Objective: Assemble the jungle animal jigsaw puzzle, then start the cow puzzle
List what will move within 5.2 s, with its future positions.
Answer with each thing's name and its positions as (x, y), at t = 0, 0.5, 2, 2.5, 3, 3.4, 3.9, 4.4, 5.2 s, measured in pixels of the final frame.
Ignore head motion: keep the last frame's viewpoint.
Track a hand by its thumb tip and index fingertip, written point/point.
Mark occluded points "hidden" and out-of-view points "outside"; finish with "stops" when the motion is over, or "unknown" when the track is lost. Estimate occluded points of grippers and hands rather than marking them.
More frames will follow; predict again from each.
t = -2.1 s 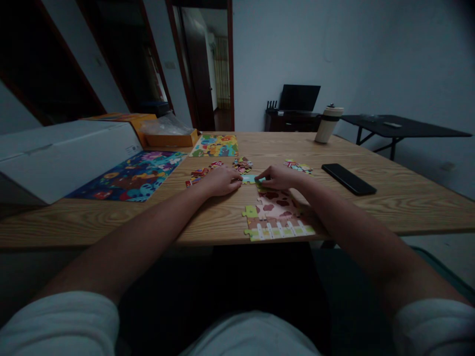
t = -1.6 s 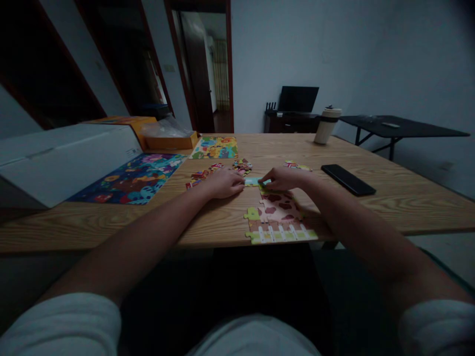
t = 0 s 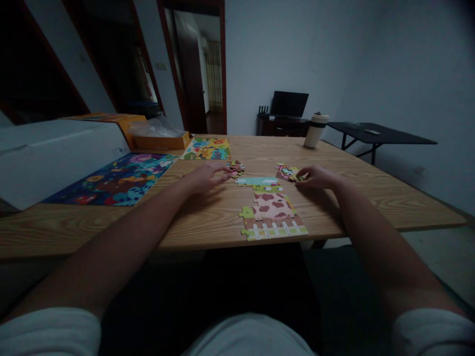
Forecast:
green grass puzzle piece: (295, 178) (255, 183) (248, 189) stops
yellow-green puzzle piece: hidden hidden hidden (289, 172) (291, 170) (263, 165) (237, 173) (237, 175) (204, 166)
left hand: (230, 176)/(233, 176) (234, 181)/(236, 177) (234, 185)/(239, 178) (216, 171)/(218, 167) (216, 172)/(218, 168) (236, 182)/(241, 166) (239, 185)/(242, 165) (234, 185)/(238, 168) (203, 169)/(207, 160)
right hand: (296, 184)/(297, 179) (264, 183)/(257, 183) (292, 150)/(289, 148) (297, 177)/(292, 168) (295, 173)/(293, 174) (267, 165)/(264, 159) (245, 180)/(237, 168) (274, 157)/(270, 154) (276, 162)/(273, 161)

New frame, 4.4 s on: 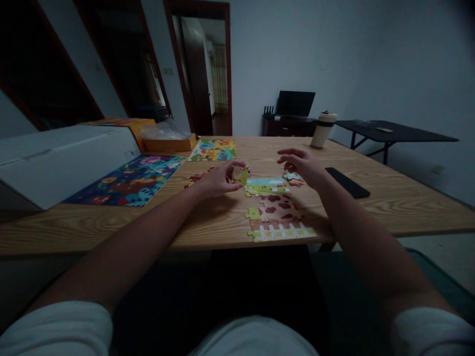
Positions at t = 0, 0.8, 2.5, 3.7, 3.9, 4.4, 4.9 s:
yellow-green puzzle piece: (243, 176) (211, 167) (215, 189) (216, 194) stops
red and orange puzzle piece: hidden hidden hidden hidden hidden (204, 167) (219, 161)
left hand: (241, 186)/(245, 169) (210, 170)/(214, 161) (213, 188)/(220, 181) (208, 184)/(207, 181) (212, 186)/(212, 183) (211, 175)/(210, 171) (228, 169)/(224, 154)

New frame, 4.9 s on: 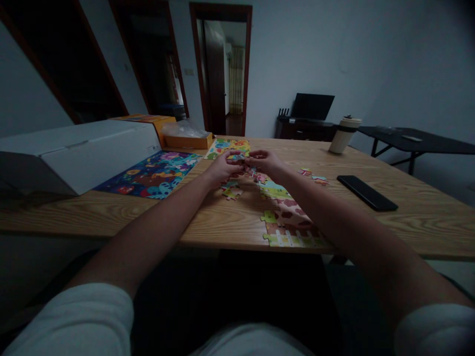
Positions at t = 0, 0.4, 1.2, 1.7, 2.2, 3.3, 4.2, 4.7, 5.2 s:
red and orange puzzle piece: (236, 160) (237, 163) (238, 170) (243, 175) (252, 190) (248, 192) (240, 213) stops
left hand: (244, 169)/(241, 154) (240, 170)/(239, 152) (236, 173)/(239, 161) (241, 173)/(243, 165) (253, 199)/(260, 189) (253, 208)/(261, 200) (241, 204)/(242, 193) (213, 183)/(210, 172) (211, 190)/(210, 185)
right hand: (245, 160)/(247, 156) (260, 158)/(264, 156) (265, 166)/(264, 166) (257, 182)/(259, 184) (267, 187)/(266, 189) (272, 196)/(267, 191) (274, 201)/(268, 190) (274, 190)/(269, 183) (230, 176)/(229, 170)

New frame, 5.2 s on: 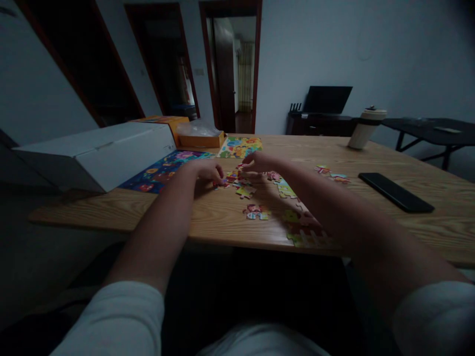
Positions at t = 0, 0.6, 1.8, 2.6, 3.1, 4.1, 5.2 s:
yellow-green puzzle piece: (243, 193) (243, 193) (243, 193) (243, 193) (246, 192) hidden (232, 192)
red and orange puzzle piece: (255, 212) (255, 212) (255, 212) (255, 212) (255, 212) (252, 208) (242, 199)
multicolored puzzle piece with dark back: hidden hidden (282, 170) (294, 170) (325, 157) (322, 175) hidden
left hand: (224, 187)/(223, 182) (237, 180)/(233, 178) (233, 164)/(231, 158) (234, 179)/(237, 175) (248, 184)/(246, 174) (255, 212)/(264, 195) (232, 171)/(230, 164)
right hand: (242, 173)/(241, 167) (274, 184)/(270, 180) (276, 178)/(277, 174) (295, 163)/(291, 166) (333, 150)/(331, 150) (325, 183)/(317, 173) (317, 172)/(318, 169)

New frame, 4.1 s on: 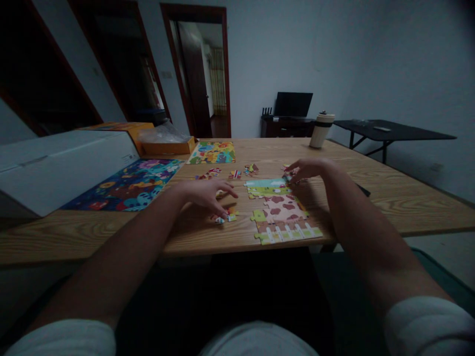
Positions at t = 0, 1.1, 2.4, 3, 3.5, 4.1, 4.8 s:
red and orange puzzle piece: (223, 215) (213, 206) stops
red patterned puzzle piece: hidden (200, 173) (205, 164) (200, 164) (199, 174) (230, 182) (227, 184)
left hand: (226, 217)/(235, 200) (203, 178)/(201, 172) (210, 178)/(211, 160) (202, 171)/(206, 154) (197, 174)/(200, 171) (228, 180)/(228, 179) (254, 168)/(259, 161)
right hand: (291, 182)/(284, 173) (284, 173)/(286, 170) (282, 175)/(283, 172) (282, 175)/(283, 174) (282, 175)/(282, 174) (281, 176)/(282, 173) (265, 147)/(265, 146)

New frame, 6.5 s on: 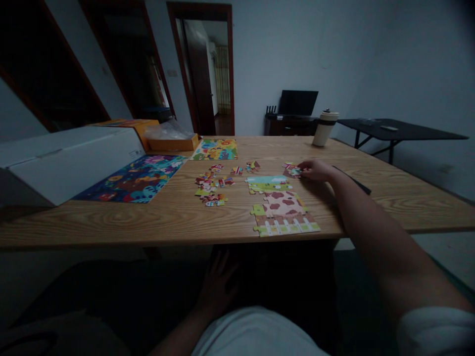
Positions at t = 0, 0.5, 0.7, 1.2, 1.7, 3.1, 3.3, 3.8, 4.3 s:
light blue and red puzzle piece: (298, 170) (301, 169) (305, 167) (311, 170) (308, 169) (302, 172) (301, 173) stops
left hand: (233, 285)/(239, 263) (232, 282)/(239, 263) (231, 282)/(239, 262) (230, 281)/(239, 262) (227, 276)/(231, 273) (211, 245)/(216, 233) (210, 202)/(207, 189) (206, 189)/(207, 187) (200, 188)/(198, 184)
right hand: (301, 175)/(296, 173) (301, 171)/(301, 171) (302, 169)/(305, 168) (312, 169)/(315, 166) (310, 171)/(311, 165) (305, 167)/(303, 164) (300, 169)/(299, 167) (299, 171)/(299, 170) (298, 172)/(298, 171)

